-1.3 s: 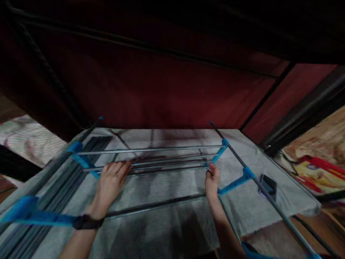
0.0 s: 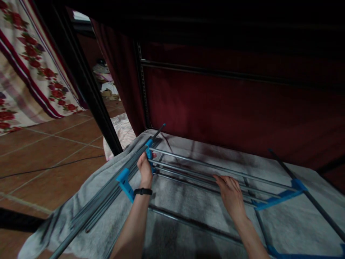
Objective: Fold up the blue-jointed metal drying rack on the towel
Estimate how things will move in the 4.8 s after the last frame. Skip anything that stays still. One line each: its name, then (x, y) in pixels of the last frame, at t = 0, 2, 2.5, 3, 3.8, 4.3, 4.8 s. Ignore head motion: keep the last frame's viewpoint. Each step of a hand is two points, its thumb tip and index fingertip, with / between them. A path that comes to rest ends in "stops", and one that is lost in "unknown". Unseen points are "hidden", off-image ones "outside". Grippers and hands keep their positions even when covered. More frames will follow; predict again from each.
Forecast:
metal drying rack with blue joints: (202, 187) (199, 186) (199, 187) (200, 187) (199, 187) (195, 183) (200, 185)
right hand: (223, 186)/(213, 176) (148, 161)/(152, 158) (151, 159)/(151, 158) (154, 161)/(152, 157) (154, 161)/(152, 159) (158, 167)/(154, 161) (183, 159)/(183, 158)

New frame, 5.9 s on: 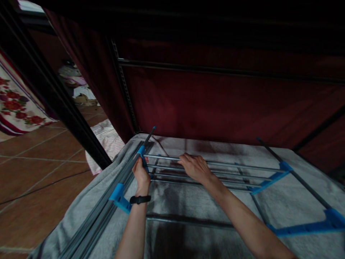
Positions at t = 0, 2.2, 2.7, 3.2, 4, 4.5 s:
metal drying rack with blue joints: (195, 185) (206, 183) (200, 184) stops

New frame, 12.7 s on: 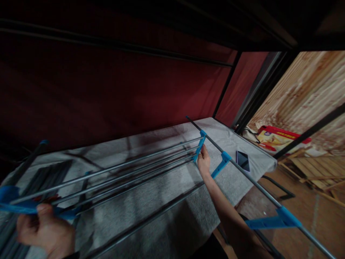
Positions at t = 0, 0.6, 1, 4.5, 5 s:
metal drying rack with blue joints: (154, 178) (150, 182) (150, 182) (148, 169) (147, 168)

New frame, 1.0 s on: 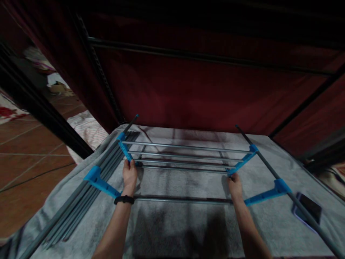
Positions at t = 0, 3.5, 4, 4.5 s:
metal drying rack with blue joints: (182, 170) (183, 159) stops
left hand: (132, 161)/(133, 160) (141, 156)/(142, 156) stops

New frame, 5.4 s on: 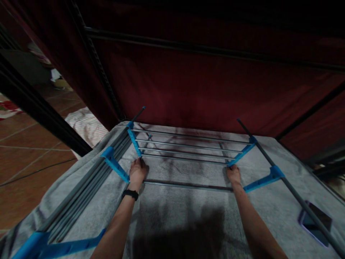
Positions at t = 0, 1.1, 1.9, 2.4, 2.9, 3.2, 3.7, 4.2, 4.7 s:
left hand: (143, 164)/(143, 160) (153, 170)/(150, 178) (155, 173)/(152, 178) (161, 182)/(158, 179) (160, 182)/(159, 180) (160, 182)/(159, 180) (156, 180)/(159, 178) (158, 180)/(160, 176) (159, 180)/(160, 178)
right hand: (228, 168)/(228, 166) (216, 182)/(219, 178) (220, 182)/(217, 179) (213, 188)/(212, 184) (212, 188)/(212, 185) (212, 187)/(212, 184) (215, 187)/(211, 183) (215, 186)/(211, 183) (211, 185)/(210, 183)

